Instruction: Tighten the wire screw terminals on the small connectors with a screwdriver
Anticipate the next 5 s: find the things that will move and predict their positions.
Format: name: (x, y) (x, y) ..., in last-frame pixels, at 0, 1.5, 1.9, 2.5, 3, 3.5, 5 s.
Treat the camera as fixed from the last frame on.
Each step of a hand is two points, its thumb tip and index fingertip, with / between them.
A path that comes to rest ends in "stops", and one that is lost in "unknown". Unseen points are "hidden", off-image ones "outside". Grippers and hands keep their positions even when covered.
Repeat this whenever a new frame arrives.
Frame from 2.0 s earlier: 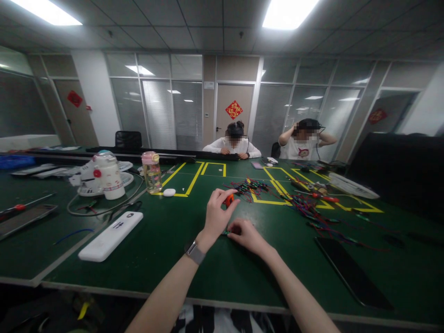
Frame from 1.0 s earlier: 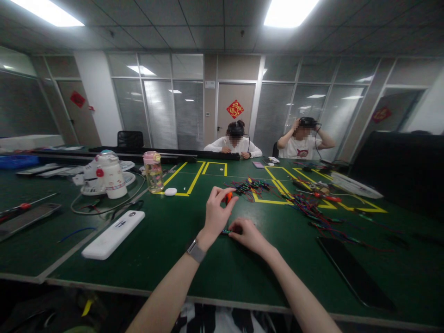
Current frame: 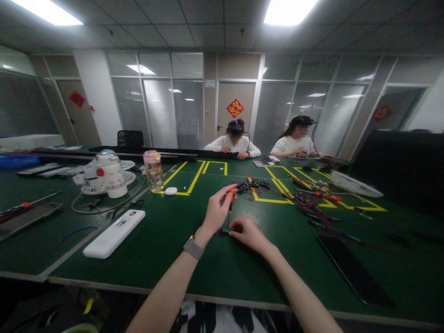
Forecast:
orange-handled screwdriver: (231, 206) (223, 202) (216, 204) (214, 204) (213, 206) (213, 203) (212, 202)
small green-black connector with wires: (227, 231) (227, 231) (227, 232) (227, 229) (229, 228) (232, 228) (232, 220)
left hand: (232, 193)/(237, 185) (222, 188)/(218, 178) (211, 191)/(208, 185) (210, 192)/(206, 186) (209, 194)/(206, 189) (206, 193)/(201, 188) (204, 192)/(200, 189)
right hand: (232, 233)/(229, 231) (232, 234)/(230, 231) (232, 234)/(231, 231) (232, 230)/(231, 229) (234, 225)/(232, 228) (233, 220)/(232, 218) (231, 224)/(228, 221)

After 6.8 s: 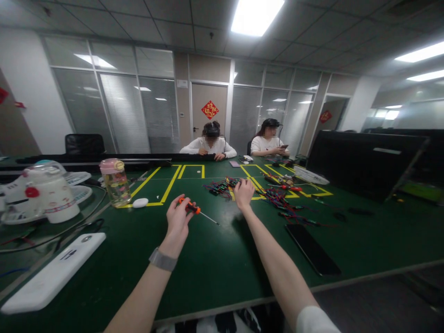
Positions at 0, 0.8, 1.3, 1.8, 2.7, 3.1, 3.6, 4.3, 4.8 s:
orange-handled screwdriver: (197, 210) (197, 211) (192, 206) (197, 206) (208, 211) (205, 209) (209, 212) stops
small green-black connector with wires: hidden (275, 202) (224, 219) (218, 233) (214, 234) stops
left hand: (188, 199)/(184, 194) (189, 199)/(186, 195) (183, 197)/(178, 193) (193, 192)/(188, 187) (213, 203)/(211, 193) (208, 200)/(206, 189) (212, 203)/(211, 192) stops
right hand: (239, 183)/(240, 180) (281, 205)/(275, 202) (226, 222)/(217, 220) (219, 236)/(213, 229) (216, 238)/(213, 235) stops

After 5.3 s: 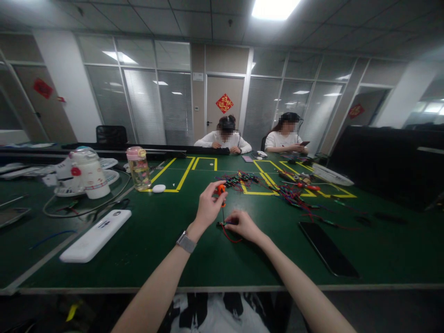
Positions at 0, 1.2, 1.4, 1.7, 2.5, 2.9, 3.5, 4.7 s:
left hand: (226, 193)/(226, 182) (223, 190)/(228, 184) (223, 187)/(227, 184) (223, 189)/(224, 187) (226, 191)/(226, 188) (221, 188)/(228, 184) (223, 189)/(232, 184) (218, 187)/(225, 180)

